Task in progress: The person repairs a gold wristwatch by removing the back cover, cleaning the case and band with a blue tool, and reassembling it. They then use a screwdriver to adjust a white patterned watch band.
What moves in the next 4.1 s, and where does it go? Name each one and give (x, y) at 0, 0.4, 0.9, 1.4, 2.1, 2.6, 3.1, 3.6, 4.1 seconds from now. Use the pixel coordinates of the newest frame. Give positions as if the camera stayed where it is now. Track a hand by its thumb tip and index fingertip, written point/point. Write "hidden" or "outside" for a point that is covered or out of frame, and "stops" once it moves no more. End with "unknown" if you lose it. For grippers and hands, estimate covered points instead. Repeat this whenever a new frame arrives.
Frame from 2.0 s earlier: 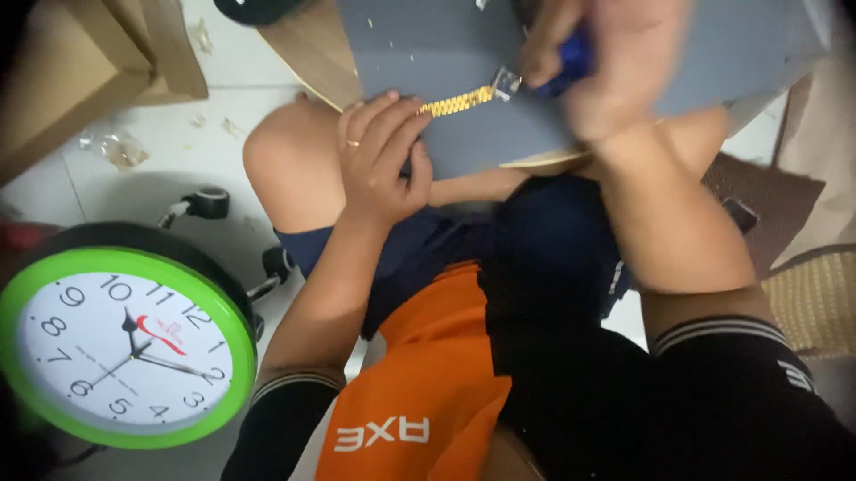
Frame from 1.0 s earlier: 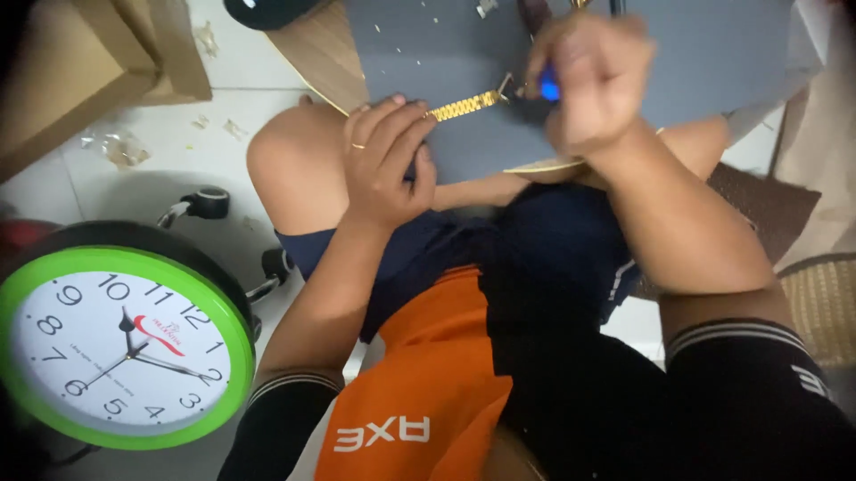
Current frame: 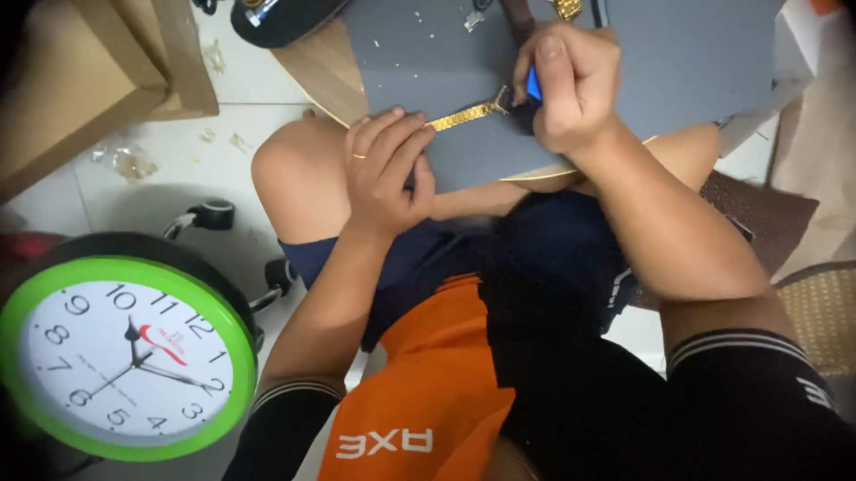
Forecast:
gold clover-shaped wristwatch: (448, 120) (447, 118) (513, 99) (516, 110) (601, 165) (600, 157) (604, 172) (591, 157) (584, 147)
blue hexagonal metal tool: (534, 84) (534, 84) (658, 43) hidden hidden hidden hidden hidden hidden
left hand: (422, 155)/(429, 129) (425, 154)/(432, 130) (504, 142)/(501, 82) (515, 119)/(515, 106) (593, 175)/(605, 164) (590, 167)/(605, 142) (580, 182)/(595, 161) (584, 179)/(590, 157) (573, 173)/(575, 139)
right hand: (549, 36)/(526, 75) (554, 36)/(525, 70) (677, 55)/(678, 27) (668, 53)/(757, 32) (581, 194)/(619, 144) (587, 178)/(606, 138) (605, 154)/(594, 139) (582, 142)/(579, 119) (602, 158)/(658, 103)

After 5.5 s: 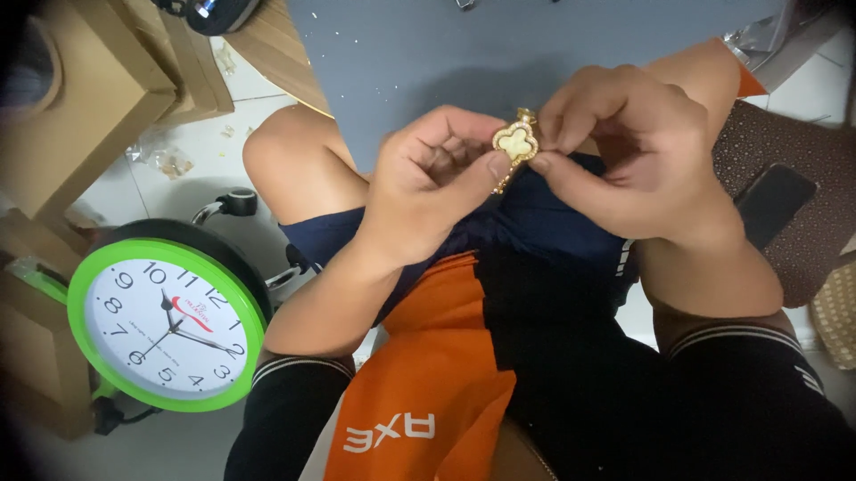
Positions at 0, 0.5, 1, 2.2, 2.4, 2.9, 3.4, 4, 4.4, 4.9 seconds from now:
gold clover-shaped wristwatch: (516, 142) (498, 137) (496, 135) (502, 126) (503, 123) (497, 115) outside outside outside outside
left hand: (501, 167)/(508, 138) (505, 163)/(498, 128) (472, 141)/(492, 115) (502, 160)/(499, 107) (503, 159)/(500, 107) (498, 135)/(496, 106) outside outside (431, 140)/(436, 138) (406, 187)/(417, 182)
right hand: (536, 160)/(568, 141) (522, 153)/(555, 118) (522, 146)/(549, 118) (531, 123)/(535, 119) (533, 123)/(538, 114) (528, 154)/(519, 123) (548, 181)/(547, 151) (533, 182)/(530, 173) (501, 186)/(495, 176) (569, 190)/(563, 174)

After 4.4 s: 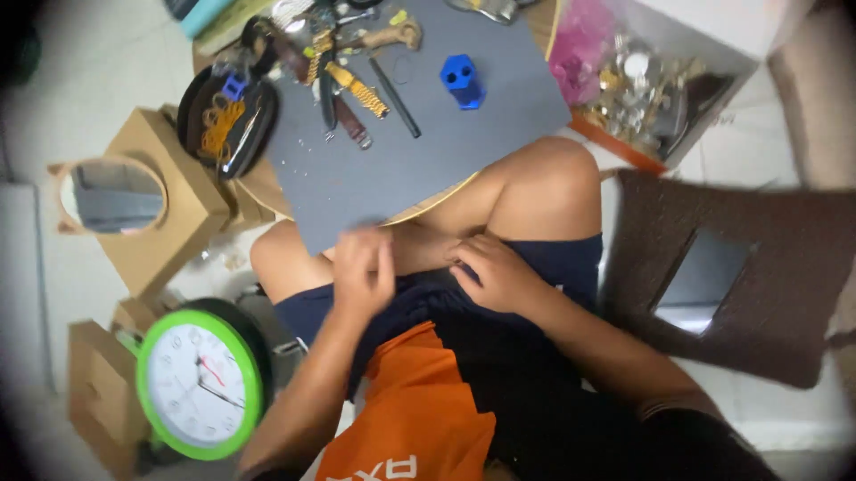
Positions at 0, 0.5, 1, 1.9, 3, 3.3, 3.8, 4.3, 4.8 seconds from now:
small blue plastic holder: (234, 86) (234, 86) (234, 86) (234, 86) (202, 77) (335, 143) (346, 134) (353, 136) (388, 160)
dark gray precision screwdriver: (395, 96) (395, 96) (395, 96) (395, 96) (395, 96) (381, 82) (383, 130) (392, 126) (369, 111)
left hand: (388, 242)/(393, 240) (392, 276)/(403, 271) (471, 187)/(466, 165) (421, 303)/(436, 276) (215, 93)/(200, 74) (329, 153)/(326, 122) (328, 144)/(345, 112) (342, 152)/(350, 115) (379, 182)/(372, 121)
right hand: (454, 270)/(450, 262) (507, 269)/(501, 257) (501, 285)/(496, 266) (447, 228)/(458, 223) (415, 276)/(389, 259) (418, 116)/(408, 73) (434, 166)/(418, 140) (437, 179)/(407, 167) (396, 164)/(389, 144)

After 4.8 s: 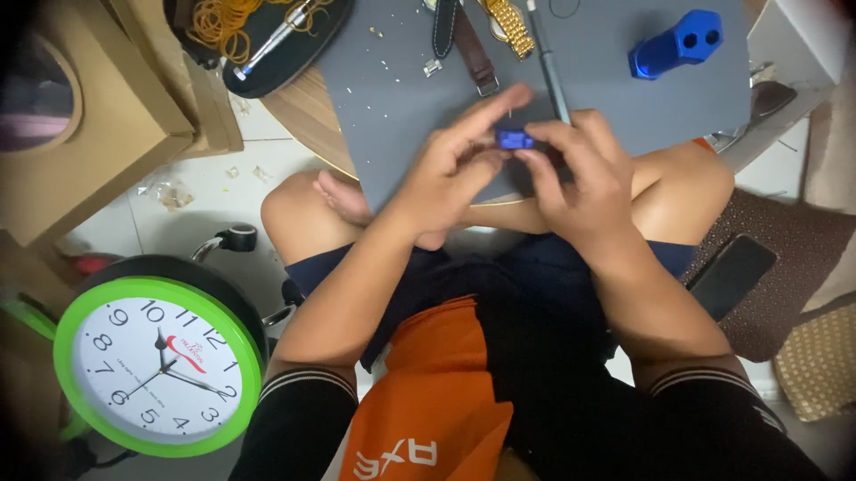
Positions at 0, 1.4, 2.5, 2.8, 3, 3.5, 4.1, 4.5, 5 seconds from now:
small blue plastic holder: (512, 139) (460, 113) hidden hidden hidden hidden hidden hidden hidden
dark gray precision screwdriver: (552, 80) (497, 173) (561, 171) (520, 153) (528, 156) (551, 210) (568, 185) (571, 187) (562, 189)
left hand: (493, 163)/(520, 87) (445, 130)/(464, 91) (251, 32)/(230, 17) (298, 40)/(281, 13) (396, 109)/(388, 68) (502, 198)/(496, 121) (487, 162)/(490, 120) (490, 161)/(491, 146) (503, 167)/(507, 147)
right hand: (524, 148)/(534, 123) (522, 215)/(516, 183) (591, 213)/(586, 180) (543, 193)/(536, 162) (550, 198)/(545, 166) (580, 246)/(575, 217) (642, 220)/(607, 193) (651, 215)/(611, 190) (639, 216)/(599, 191)

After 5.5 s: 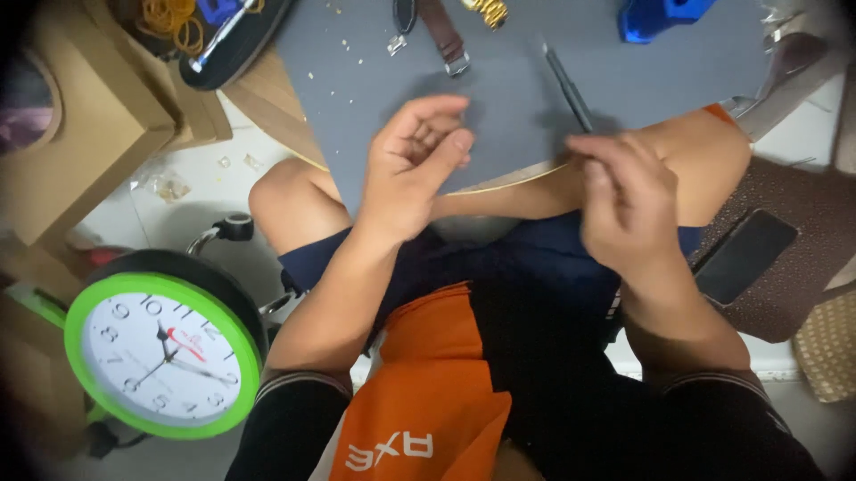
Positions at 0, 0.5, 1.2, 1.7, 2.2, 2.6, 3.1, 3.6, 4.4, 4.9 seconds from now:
dark gray precision screwdriver: (570, 94) outside outside outside outside outside outside outside (561, 12) (490, 144)
white watch with patterned band: hidden hidden hidden outside outside outside (387, 37) (375, 92) (368, 117) (373, 122)
left hand: (466, 140)/(462, 100) (466, 122)/(465, 89) (473, 111)/(462, 48) outside outside outside (378, 29)/outside (319, 71)/(374, 103) (373, 93)/(406, 119) (377, 93)/(424, 74)
right hand: (597, 158)/(574, 138) (495, 117)/(504, 65) (495, 112)/(492, 77) (528, 90)/(540, 34) (529, 92)/(549, 45) (523, 88)/(543, 39) (509, 86)/(512, 38) (528, 31)/outside (569, 63)/outside (506, 164)/(477, 112)

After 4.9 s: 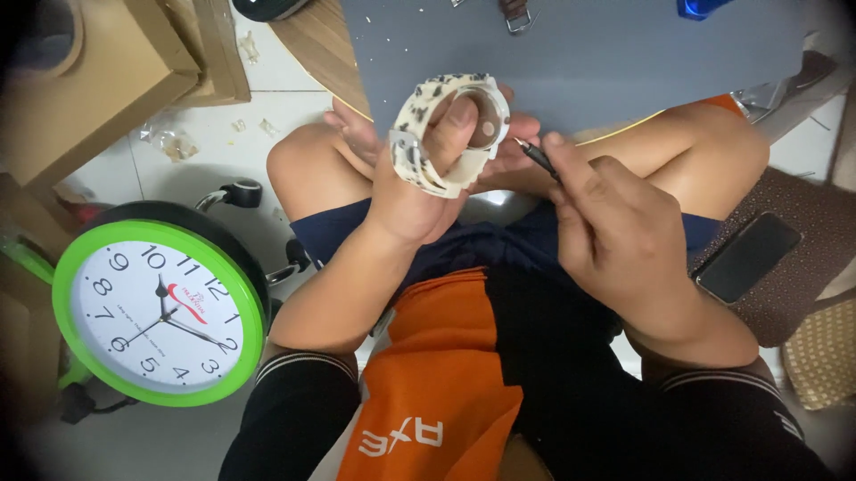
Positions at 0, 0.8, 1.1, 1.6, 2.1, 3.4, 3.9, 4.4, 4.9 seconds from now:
dark gray precision screwdriver: (543, 160) (540, 158) (538, 160) (541, 157) (538, 158) (518, 141) (527, 142) (513, 131) (511, 128)
white watch with patterned band: (449, 134) (465, 133) (467, 132) (474, 131) (476, 131) (466, 118) (491, 127) (475, 118) (474, 117)
left hand: (464, 107)/(503, 90) (476, 122)/(502, 87) (477, 121)/(503, 87) (487, 133)/(495, 86) (489, 134)/(497, 87) (483, 121)/(489, 99) (486, 108)/(504, 108) (475, 103)/(493, 97) (472, 103)/(492, 90)
right hand: (565, 183)/(551, 132) (563, 186)/(543, 127) (560, 189)/(542, 129) (560, 185)/(543, 129) (557, 187)/(539, 129) (546, 167)/(525, 124) (554, 168)/(536, 131) (557, 174)/(533, 113) (553, 166)/(533, 115)

